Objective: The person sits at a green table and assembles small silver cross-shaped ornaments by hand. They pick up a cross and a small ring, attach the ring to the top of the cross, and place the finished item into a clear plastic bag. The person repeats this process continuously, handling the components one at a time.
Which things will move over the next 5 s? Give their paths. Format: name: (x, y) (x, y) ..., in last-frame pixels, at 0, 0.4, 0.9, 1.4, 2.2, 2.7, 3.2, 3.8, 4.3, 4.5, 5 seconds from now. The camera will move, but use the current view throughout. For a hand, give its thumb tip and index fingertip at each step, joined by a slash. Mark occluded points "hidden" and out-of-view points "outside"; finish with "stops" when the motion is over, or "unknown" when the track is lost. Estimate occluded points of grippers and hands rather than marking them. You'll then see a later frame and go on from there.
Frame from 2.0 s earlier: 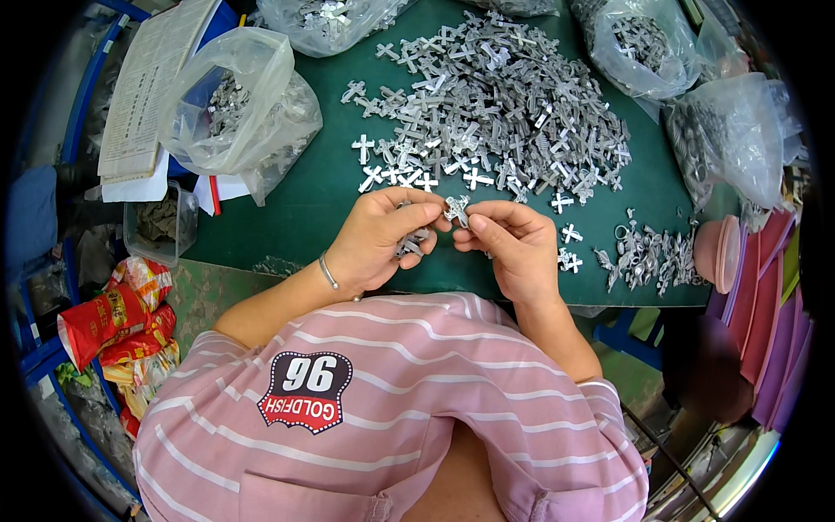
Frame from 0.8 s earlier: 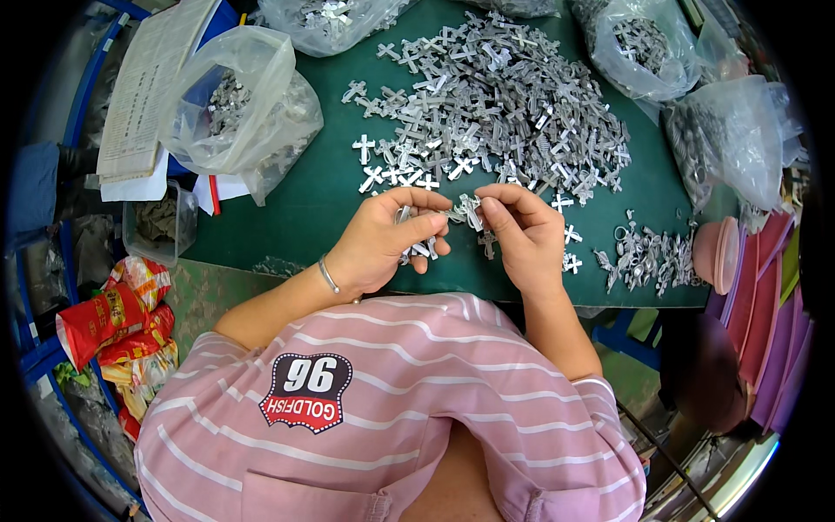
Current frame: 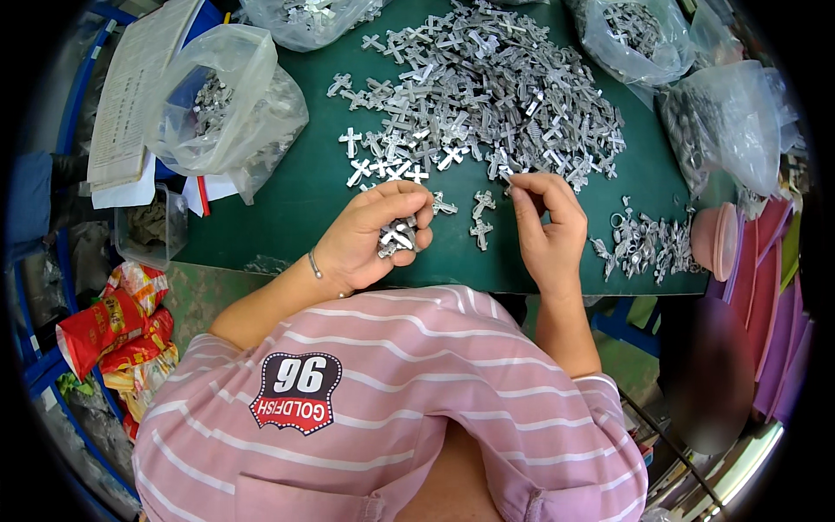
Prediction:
handful of small silver crosses: (397, 236) (408, 240) (413, 240) (461, 182) hidden hidden hidden hidden hidden hidden hidden
small silver cross: (483, 202) (468, 207) (455, 215) hidden hidden hidden hidden hidden hidden hidden hidden
small silver cross: hidden hidden hidden hidden hidden hidden hidden hidden (561, 193) (561, 193) (543, 194)
left hand: (411, 194)/(427, 200) (435, 204)/(437, 205) (434, 202)/(441, 208) (471, 132)/(485, 145) unknown
right hand: (517, 193)/(517, 185) (480, 210)/(482, 204) (476, 219)/(472, 209) (556, 177)/(522, 159) (609, 63)/(623, 57) (564, 159)/(567, 154) (513, 181)/(518, 165) (503, 202)/(520, 201) (656, 241)/(658, 242) (594, 218)/(597, 217) (545, 202)/(548, 193)

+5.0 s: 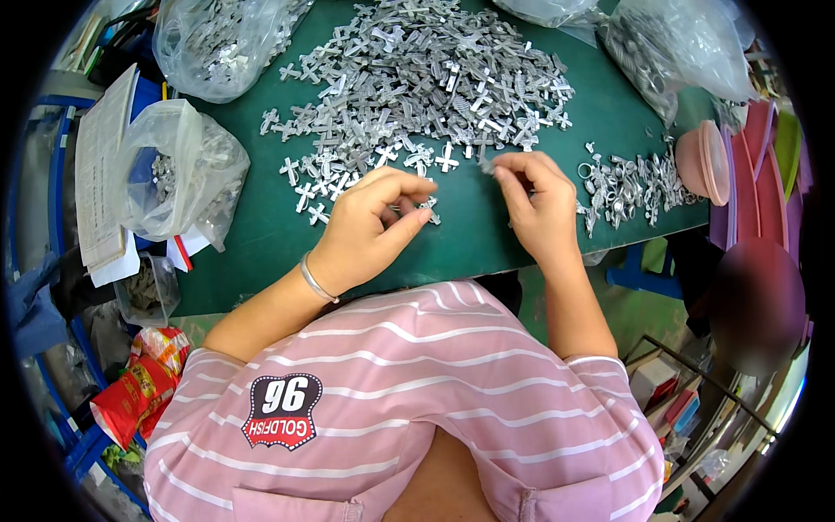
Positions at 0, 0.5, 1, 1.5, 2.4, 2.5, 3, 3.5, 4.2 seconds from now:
small silver cross: (488, 166) (440, 207) (432, 211) hidden hidden hidden hidden hidden hidden
small silver cross: (446, 159) (446, 159) (446, 159) (445, 164) (431, 201) (431, 202) (399, 200) hidden hidden
left hand: (425, 219)/(429, 193) (426, 209)/(437, 199) (422, 208)/(426, 204) (139, 167)/(137, 158) (416, 197)/(421, 189) (416, 197)/(421, 189) (393, 190)/(409, 180) (135, 186)/(132, 176) (358, 166)/(343, 151)
right hand: (496, 174)/(497, 163) (470, 190)/(450, 193) (455, 204)/(443, 202) (451, 174)/(451, 154) (462, 182)/(436, 178) (459, 186)/(437, 179) (441, 190)/(430, 178) (460, 181)/(460, 173) (395, 147)/(384, 130)

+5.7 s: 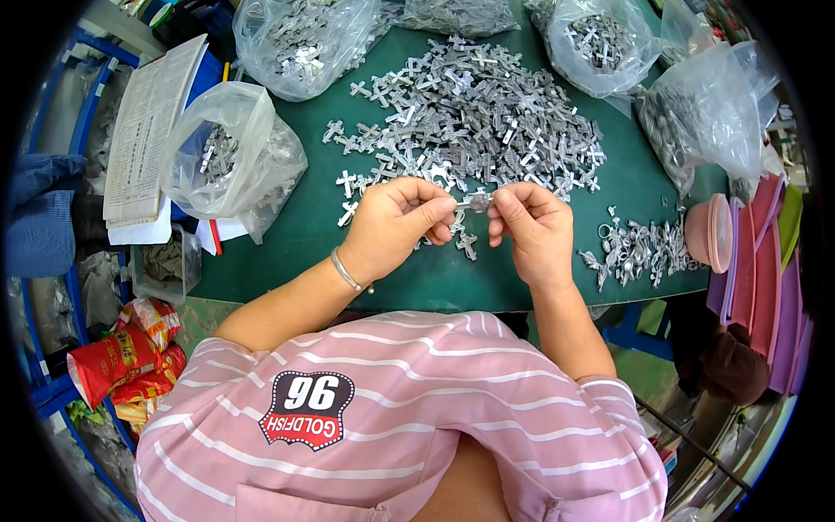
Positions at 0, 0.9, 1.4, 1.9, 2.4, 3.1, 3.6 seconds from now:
large silver cross: hidden hidden hidden hidden (443, 201) (381, 141) (390, 137)
left hand: (447, 202)/(449, 206) (312, 47)/(304, 39) (397, 184)/(401, 182) (375, 202)/(367, 175) (422, 206)/(426, 193) (367, 132)/(384, 103) (382, 144)/(396, 95)
right hand: (501, 193)/(494, 193) (502, 203)/(496, 198) (464, 176)/(461, 160) (396, 171)/(403, 160) (461, 187)/(449, 184) (485, 102)/(486, 95) (466, 89)/(466, 78)

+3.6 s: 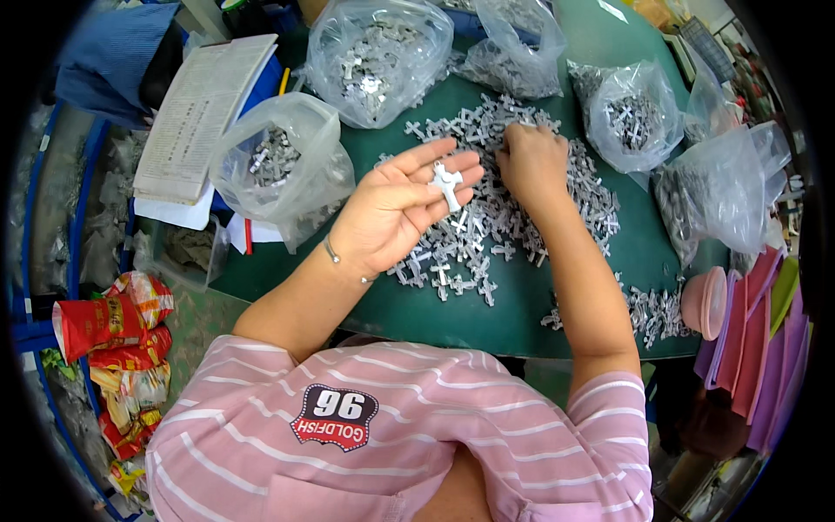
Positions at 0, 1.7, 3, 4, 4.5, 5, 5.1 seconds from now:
large silver cross: (446, 184) (558, 186) hidden hidden hidden hidden hidden
silver ring: hidden hidden hidden hidden (544, 233) (643, 316) (646, 322)
left hand: (440, 189)/(456, 146) (445, 195)/(455, 182) (545, 187)/(547, 168) (549, 191)/(546, 183) (503, 234)/(503, 227) (557, 384)/(575, 370) (590, 456)/(609, 444)
right hand: (509, 148)/(511, 138) (572, 181)/(566, 178) (529, 240)/(527, 224) (569, 198)/(578, 181) (546, 229)/(541, 213) (640, 314)/(645, 305) (646, 321)/(649, 313)

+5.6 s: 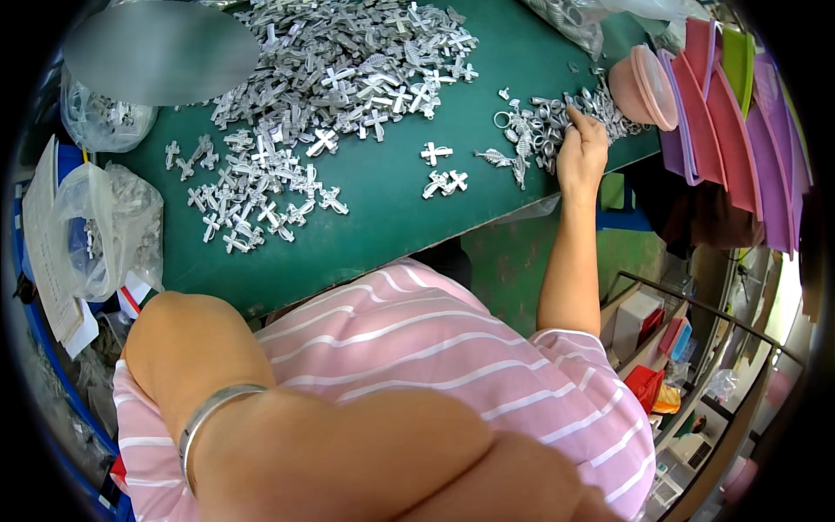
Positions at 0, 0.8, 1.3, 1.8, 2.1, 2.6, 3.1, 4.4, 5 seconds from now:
left hand: (551, 483)/(561, 461) (408, 152)/(414, 120) (306, 143)/(294, 113) (300, 144)/(284, 114) (299, 144)/(284, 119) (270, 179)/(253, 162) (262, 179)/(246, 164) (257, 155)/(256, 151) (269, 129)/(272, 109)
right hand: (573, 127)/(570, 109) (423, 90)/(415, 77) (398, 64)/(387, 55) (477, 105)/(484, 103) (535, 133)/(539, 127) (326, 178)/(316, 155) (408, 124)/(409, 106) (364, 137)/(346, 136) (353, 110)/(348, 94)

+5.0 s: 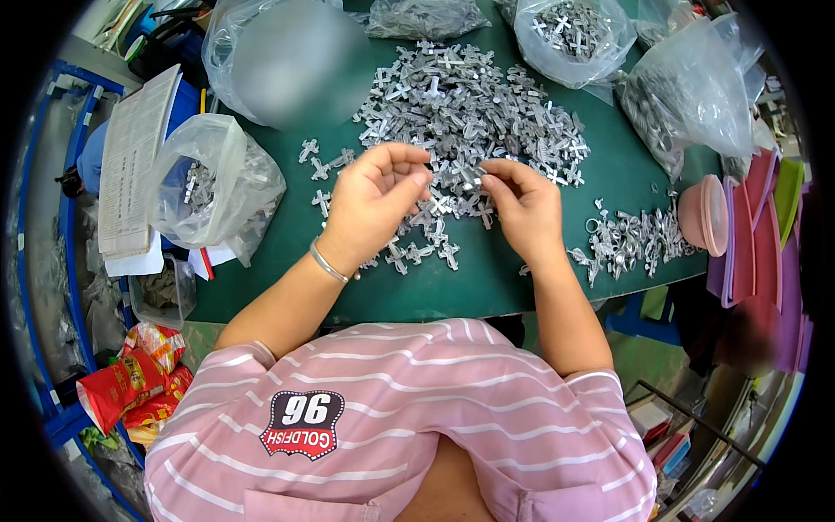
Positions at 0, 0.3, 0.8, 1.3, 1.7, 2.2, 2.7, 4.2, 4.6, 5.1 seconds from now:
large silver cross: (472, 175) (464, 193) (448, 228) hidden hidden hidden hidden hidden hidden hidden
large silver cross: hidden hidden hidden hidden (493, 188) (306, 56) hidden hidden hidden hidden
ribbed silver fishbone charm: hidden hidden hidden hidden hidden hidden hidden (431, 201) (437, 212) (448, 271)
left hand: (422, 176)/(426, 158) (443, 200)/(446, 170) (439, 227)/(457, 210) (290, 73)/(301, 69) (457, 209)/(455, 174) (289, 81)/(308, 79) (420, 210)/(422, 190) (406, 212)/(409, 190) (411, 221)/(411, 200) (423, 276)/(427, 270)
right hand: (485, 182)/(484, 167) (478, 196)/(471, 181) (463, 228)/(461, 212) (525, 178)/(530, 166) (515, 171)/(505, 167) (560, 187)/(554, 183) (485, 225)/(494, 203) (460, 199)/(451, 190) (461, 228)/(462, 208) (469, 281)/(471, 276)

